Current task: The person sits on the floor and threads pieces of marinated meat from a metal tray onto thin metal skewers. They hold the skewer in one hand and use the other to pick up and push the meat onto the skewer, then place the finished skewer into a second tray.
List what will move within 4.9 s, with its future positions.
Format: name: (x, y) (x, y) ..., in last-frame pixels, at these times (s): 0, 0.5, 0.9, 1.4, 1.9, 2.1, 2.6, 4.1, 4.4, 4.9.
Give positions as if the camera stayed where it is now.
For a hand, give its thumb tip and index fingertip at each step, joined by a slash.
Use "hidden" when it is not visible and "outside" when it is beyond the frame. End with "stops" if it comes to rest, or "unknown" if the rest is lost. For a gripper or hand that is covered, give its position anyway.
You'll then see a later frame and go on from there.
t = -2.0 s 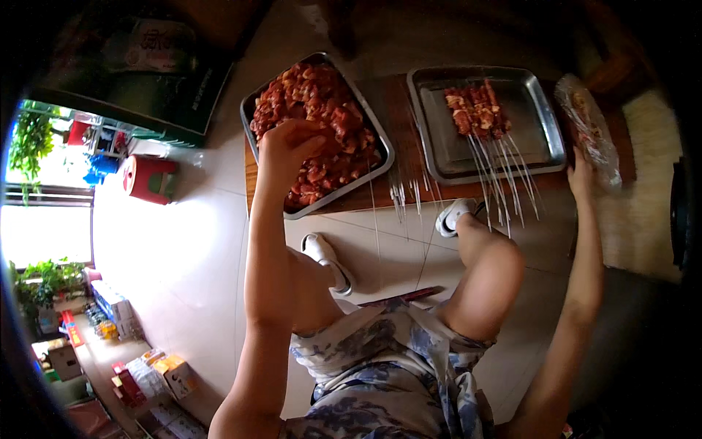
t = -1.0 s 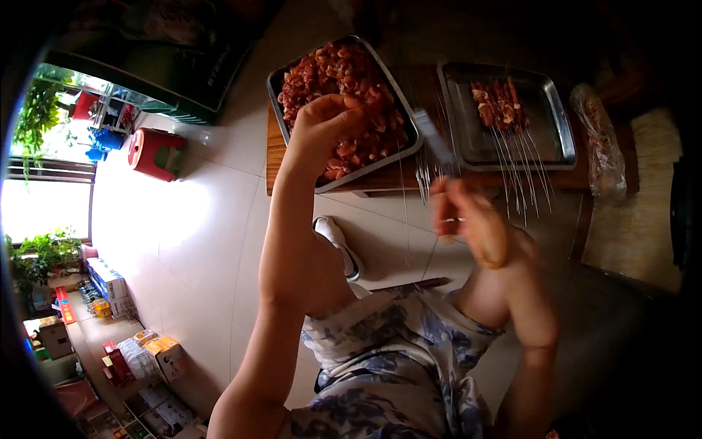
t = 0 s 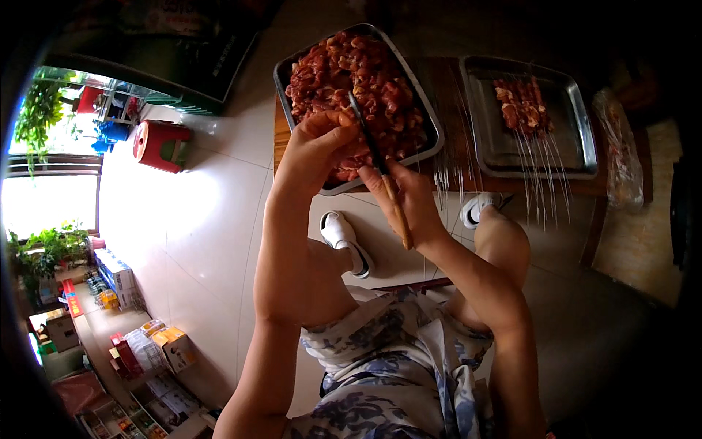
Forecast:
scissors with orange handles: (381, 165) (497, 142) (608, 173) hidden hidden hidden hidden hidden hidden hidden
thin metal skewer: (420, 201) (420, 201) (420, 201) (420, 201) (437, 182) (455, 142) (465, 103) (377, 128) (381, 129) (385, 131)
small red meat piece: (356, 130) hidden hidden hidden hidden hidden hidden (331, 92) (336, 93) (345, 98)
left hand: (347, 125)/(349, 120) (326, 112)/(331, 101) (333, 103)/(335, 92) (319, 96)/(320, 87) (341, 108)/(343, 90) (364, 106)/(375, 86) (415, 134)/(417, 130) (318, 89)/(324, 75) (321, 89)/(326, 74) (331, 93)/(337, 75)
right hand: (364, 171)/(369, 174) (485, 138)/(499, 131) (610, 174)/(615, 159) (523, 147)/(524, 139) (448, 229)/(446, 212) (464, 189)/(456, 176) (473, 149)/(465, 139) (432, 168)/(423, 153) (434, 171)/(425, 156) (435, 169)/(428, 157)

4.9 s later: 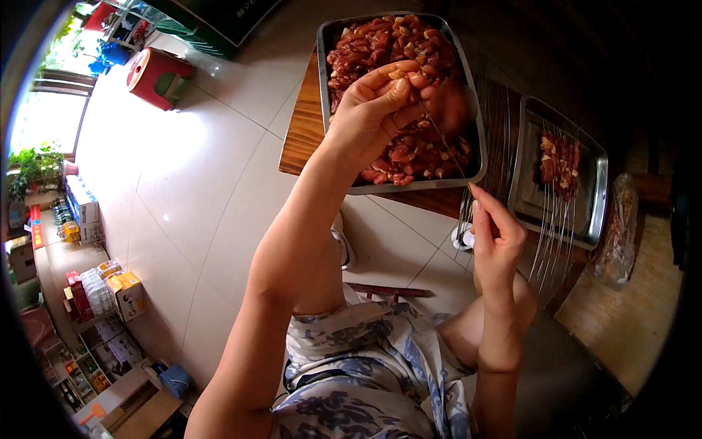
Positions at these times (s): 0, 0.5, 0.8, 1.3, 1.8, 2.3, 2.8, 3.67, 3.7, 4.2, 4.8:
thin metal skewer: (449, 150) (452, 151) (452, 151) (449, 153) (472, 136) (463, 140) (451, 149) (446, 152) (445, 152) (452, 152) (451, 153)
small red meat piece: (414, 95) (416, 97) (418, 98) (422, 99) (488, 170) (470, 165) (461, 173) stops
small pale fat piece: (397, 75) (407, 76) (411, 79) (419, 82) (483, 157) (466, 151) (455, 160) stops
red meat strip: hidden hidden hidden hidden hidden hidden (395, 74) (417, 87) (419, 87) (419, 83) (425, 89)
left hand: (401, 83)/(412, 65) (404, 81)/(422, 71) (396, 77)/(419, 75) (403, 83)/(424, 83) (477, 155)/(488, 151) (356, 79)/(360, 66) (385, 67)/(392, 61) (401, 81)/(410, 70) (404, 84)/(413, 73) (399, 72)/(407, 62) (409, 80)/(414, 68)
right hand: (478, 205)/(474, 189) (477, 201)/(473, 186) (476, 202)/(473, 187) (472, 205)/(469, 188) (490, 197)/(486, 195) (481, 191)/(476, 191) (474, 198)/(470, 194) stops

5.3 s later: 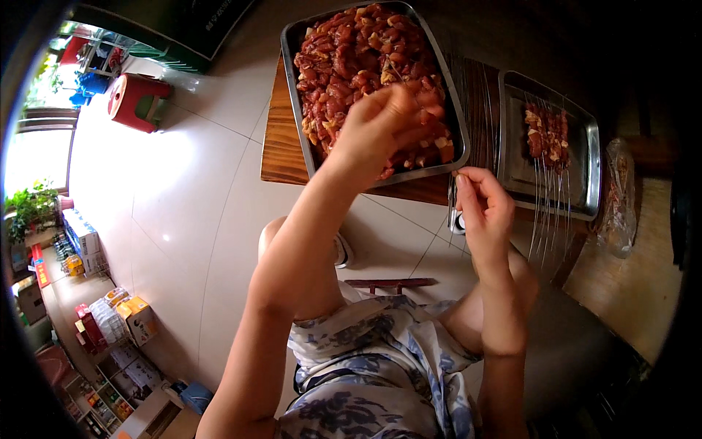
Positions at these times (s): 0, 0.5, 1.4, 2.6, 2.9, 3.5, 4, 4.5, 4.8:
small red meat piece: (446, 154) (453, 148) (440, 164) (456, 155) (457, 154) (457, 154) (460, 155) (461, 153) (455, 158)
small pale fat piece: (441, 143) (447, 136) (433, 154) (450, 145) (452, 142) (452, 142) (454, 144) (456, 142) (450, 146)
red meat strip: (429, 116) (437, 119) (423, 137) (440, 126) (442, 124) (442, 125) (445, 125) (446, 123) (439, 128)
red meat chunk: hidden hidden (362, 52) (351, 78) hidden hidden hidden hidden hidden
red meat chunk: hidden hidden hidden hidden hidden hidden hidden (385, 80) (383, 66)
left hand: (407, 90)/(416, 86) (352, 80)/(362, 67) (362, 60)/(360, 38) (363, 85)/(355, 56) (353, 118)/(358, 101) (366, 92)/(373, 69) (351, 72)/(347, 56) (380, 69)/(386, 60) (368, 64)/(380, 50)
right hand: (461, 180)/(458, 177) (465, 175)/(460, 175) (456, 189)/(453, 186) (469, 182)/(466, 182) (472, 181)/(468, 180) (471, 182)/(468, 180) (474, 184)/(471, 181) (475, 183)/(472, 179) (471, 186)/(468, 183)

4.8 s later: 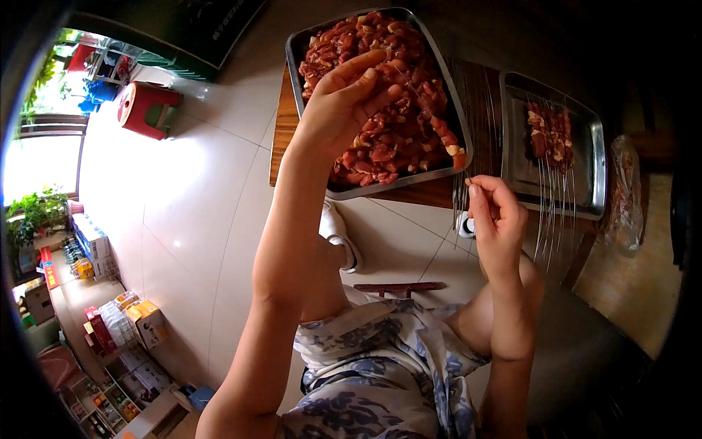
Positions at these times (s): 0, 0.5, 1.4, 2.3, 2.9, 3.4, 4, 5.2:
thin metal skewer: (449, 140) (442, 144) (436, 138) (453, 130) (545, 162) (541, 169) stops
thin metal skewer: hidden hidden hidden hidden hidden (461, 177) (462, 173) (463, 125)
small red meat piece: (458, 161) (454, 164) (445, 166) hidden hidden hidden hidden hidden
small pale fat piece: (453, 149) (448, 153) (442, 154) (455, 133) hidden hidden hidden hidden
red meat strip: (442, 132) (435, 135) (434, 135) (451, 113) hidden hidden hidden hidden
red meat chunk: (385, 72) (389, 64) (405, 65) (433, 85) hidden hidden hidden hidden
left hand: (370, 72)/(382, 57) (373, 67)/(381, 57) (396, 70)/(404, 58) (442, 109)/(451, 104) (367, 68)/(388, 65) (341, 65)/(354, 59) (352, 62)/(378, 56) (357, 112)/(373, 93)
right hand: (474, 188)/(472, 185) (470, 189)/(468, 187) (459, 193)/(451, 193) (471, 173)/(463, 174) (534, 156)/(539, 153) (463, 175)/(474, 180) (456, 195)/(466, 195) (473, 180)/(463, 173)

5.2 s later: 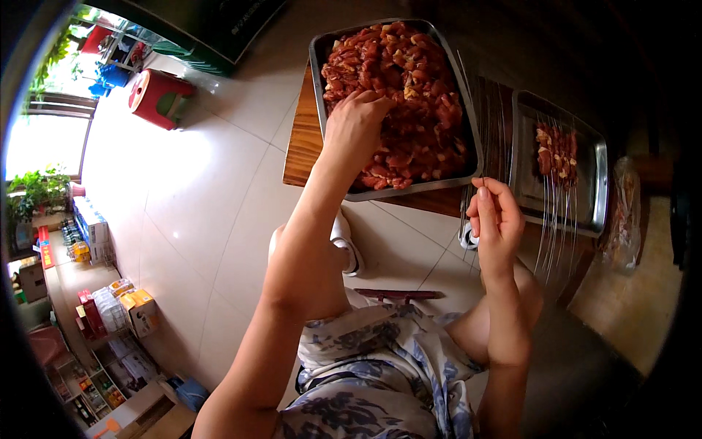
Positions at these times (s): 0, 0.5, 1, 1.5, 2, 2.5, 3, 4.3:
thin metal skewer: (476, 137) (444, 150) (438, 152) (447, 152) (446, 151) (448, 152) (457, 157) (455, 149)
long red meat piece: hidden (379, 90) (381, 69) (412, 83) (412, 85) (414, 91) (450, 135) (459, 157)
left hand: (375, 117)/(392, 101) (373, 80)/(382, 79) (381, 76)/(386, 67) (410, 91)/(413, 82) (399, 82)/(401, 77) (405, 87)/(406, 86) (446, 124)/(446, 124) (376, 140)/(376, 126)
right hand: (483, 190)/(474, 183) (467, 198)/(463, 184) (466, 199)/(462, 184) (470, 198)/(466, 184) (471, 198)/(467, 183) (471, 200)/(467, 185) (472, 194)/(469, 189) (472, 186)/(470, 188)

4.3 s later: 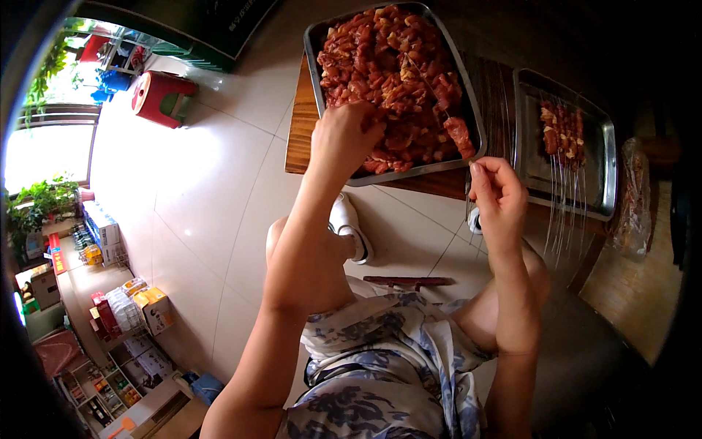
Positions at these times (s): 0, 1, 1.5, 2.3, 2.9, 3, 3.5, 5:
thin metal skewer: (455, 130) (441, 140) (435, 138) (439, 140) (435, 139) (436, 139) (438, 138) (462, 124)
long red meat piece: (460, 137) (448, 153) (443, 153) (447, 153) (443, 155) (444, 154) (445, 154) (467, 135)
fatty meat piece: hidden (369, 64) (385, 67) (396, 83) (392, 81) (396, 80) (410, 87) (455, 108)
left hand: (375, 124)/(375, 110) (378, 72)/(385, 61) (393, 76)/(403, 65) (377, 68)/(380, 61) (369, 62)/(378, 56) (372, 64)/(382, 57) (391, 73)/(401, 73) (380, 70)/(386, 70)
right hand: (475, 167)/(473, 169) (467, 180)/(468, 182) (459, 180)/(457, 183) (464, 180)/(460, 185) (461, 183)/(456, 187) (460, 183)/(458, 186) (460, 182)/(456, 187) (474, 173)/(471, 170)

